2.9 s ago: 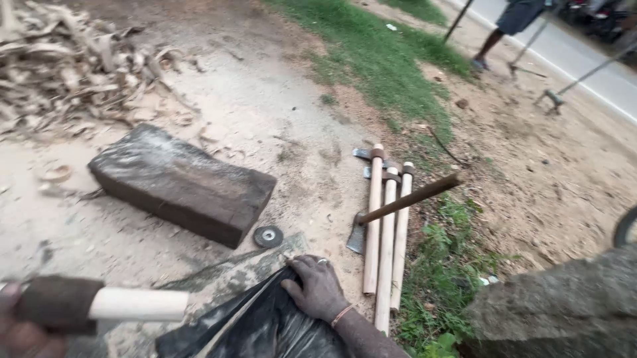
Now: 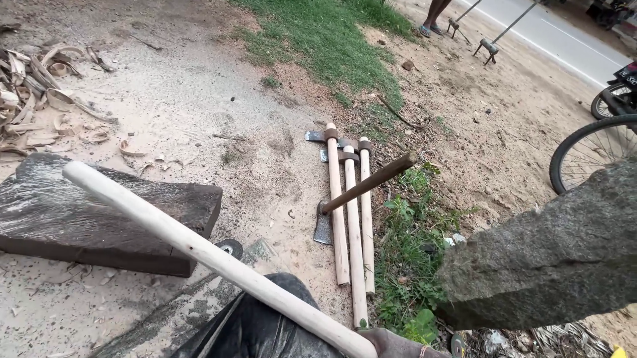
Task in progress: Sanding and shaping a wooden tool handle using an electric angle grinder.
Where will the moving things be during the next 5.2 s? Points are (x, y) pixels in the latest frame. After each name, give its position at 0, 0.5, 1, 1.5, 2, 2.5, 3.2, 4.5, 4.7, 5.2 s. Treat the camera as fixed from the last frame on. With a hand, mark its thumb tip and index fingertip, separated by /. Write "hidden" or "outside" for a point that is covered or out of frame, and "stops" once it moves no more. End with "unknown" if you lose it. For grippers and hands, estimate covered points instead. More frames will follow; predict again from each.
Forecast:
long pale wooden handle: (224, 264) (220, 251) (196, 277) (191, 354) outside outside outside outside stops
right hand: outside/(349, 344) outside/(354, 339) outside/(350, 346) (367, 260)/(371, 233) (283, 296)/(283, 269) (275, 302)/(275, 280) (243, 343)/(245, 314) outside/(199, 335) (226, 355)/(218, 318) (230, 352)/(228, 316)

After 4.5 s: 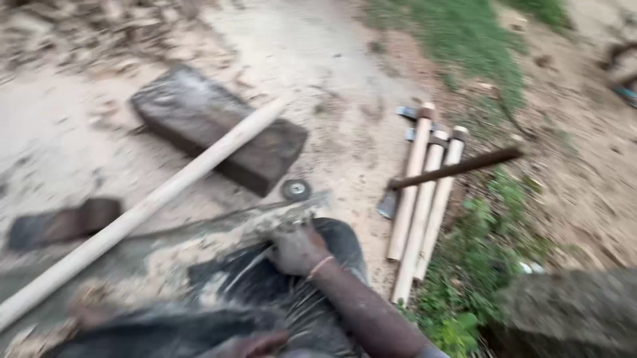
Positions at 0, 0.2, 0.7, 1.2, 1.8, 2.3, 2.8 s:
yellow angle grinder with orange disc: outside outside outside outside (162, 215) (151, 235) (259, 213)
left hand: (273, 338)/(261, 304) (169, 321)/(134, 297) outside outside (192, 231)/(204, 205) (188, 249)/(204, 223) (272, 245)/(269, 221)
right hand: (266, 253)/(259, 230) (276, 252)/(275, 222) (278, 252)/(283, 225) (203, 293)/(192, 258) (231, 291)/(239, 243) (237, 262)/(240, 220) (251, 218)/(247, 199)

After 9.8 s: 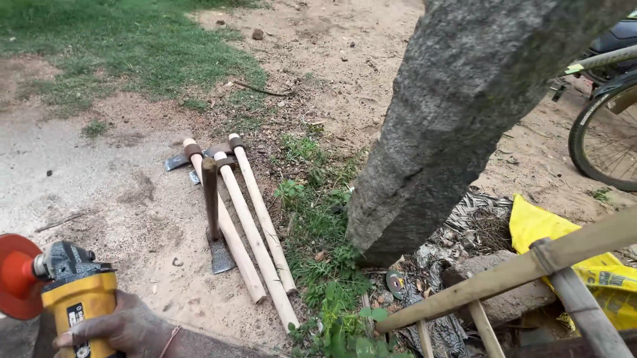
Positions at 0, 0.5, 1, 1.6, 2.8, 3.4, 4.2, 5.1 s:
yellow angle grinder with orange disc: (82, 313) (86, 335) (86, 321) (88, 312) (94, 320) outside (102, 320) (115, 285)
right hand: (68, 343)/(72, 316) (63, 357)/(58, 329) (104, 347)/(93, 301) (105, 338)/(90, 297) (112, 348)/(88, 311) outside (115, 345)/(92, 307) (123, 316)/(108, 276)

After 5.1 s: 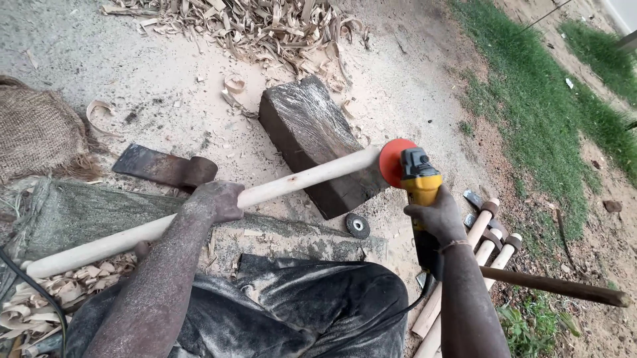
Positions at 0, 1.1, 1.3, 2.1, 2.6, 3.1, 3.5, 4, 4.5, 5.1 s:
long pale wooden handle: (214, 208) (209, 206) (213, 206) (192, 221) (176, 236) (183, 235) (178, 233) (181, 234) (179, 233) (171, 236)
yellow angle grinder with orange disc: (423, 195) (404, 191) (357, 204) (354, 205) (379, 195) (392, 196) (388, 196) (343, 210) (362, 202) (341, 204)
left hand: (241, 209)/(242, 195) (242, 218)/(241, 196) (250, 218)/(242, 195) (218, 227)/(218, 209) (217, 245)/(219, 216) (210, 246)/(215, 226) (211, 222)/(213, 209) (220, 241)/(214, 216) (222, 252)/(215, 218) (224, 249)/(210, 215)
right hand: (405, 209)/(423, 186) (388, 211)/(403, 185) (354, 223)/(366, 195) (349, 230)/(358, 195) (368, 216)/(377, 192) (377, 215)/(389, 192) (379, 215)/(389, 192) (344, 234)/(351, 202) (354, 224)/(365, 192) (342, 227)/(349, 190)

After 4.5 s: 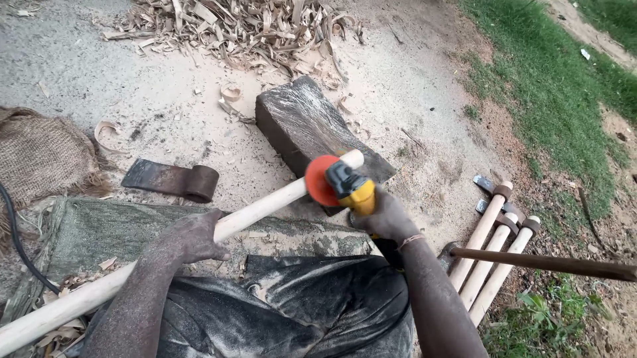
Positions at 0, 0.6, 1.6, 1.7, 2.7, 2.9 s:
yellow angle grinder with orange disc: (362, 202) (340, 206) (352, 198) (354, 197) (381, 194) (371, 193)
left hand: (229, 261)/(221, 229) (231, 258)/(216, 227) (231, 254)/(223, 221) (231, 252)/(226, 221) (229, 249)/(222, 227) (230, 247)/(221, 225)
right hand: (355, 224)/(364, 191) (343, 228)/(347, 191) (349, 220)/(354, 187) (348, 221)/(355, 186) (369, 214)/(378, 188) (364, 214)/(370, 185)

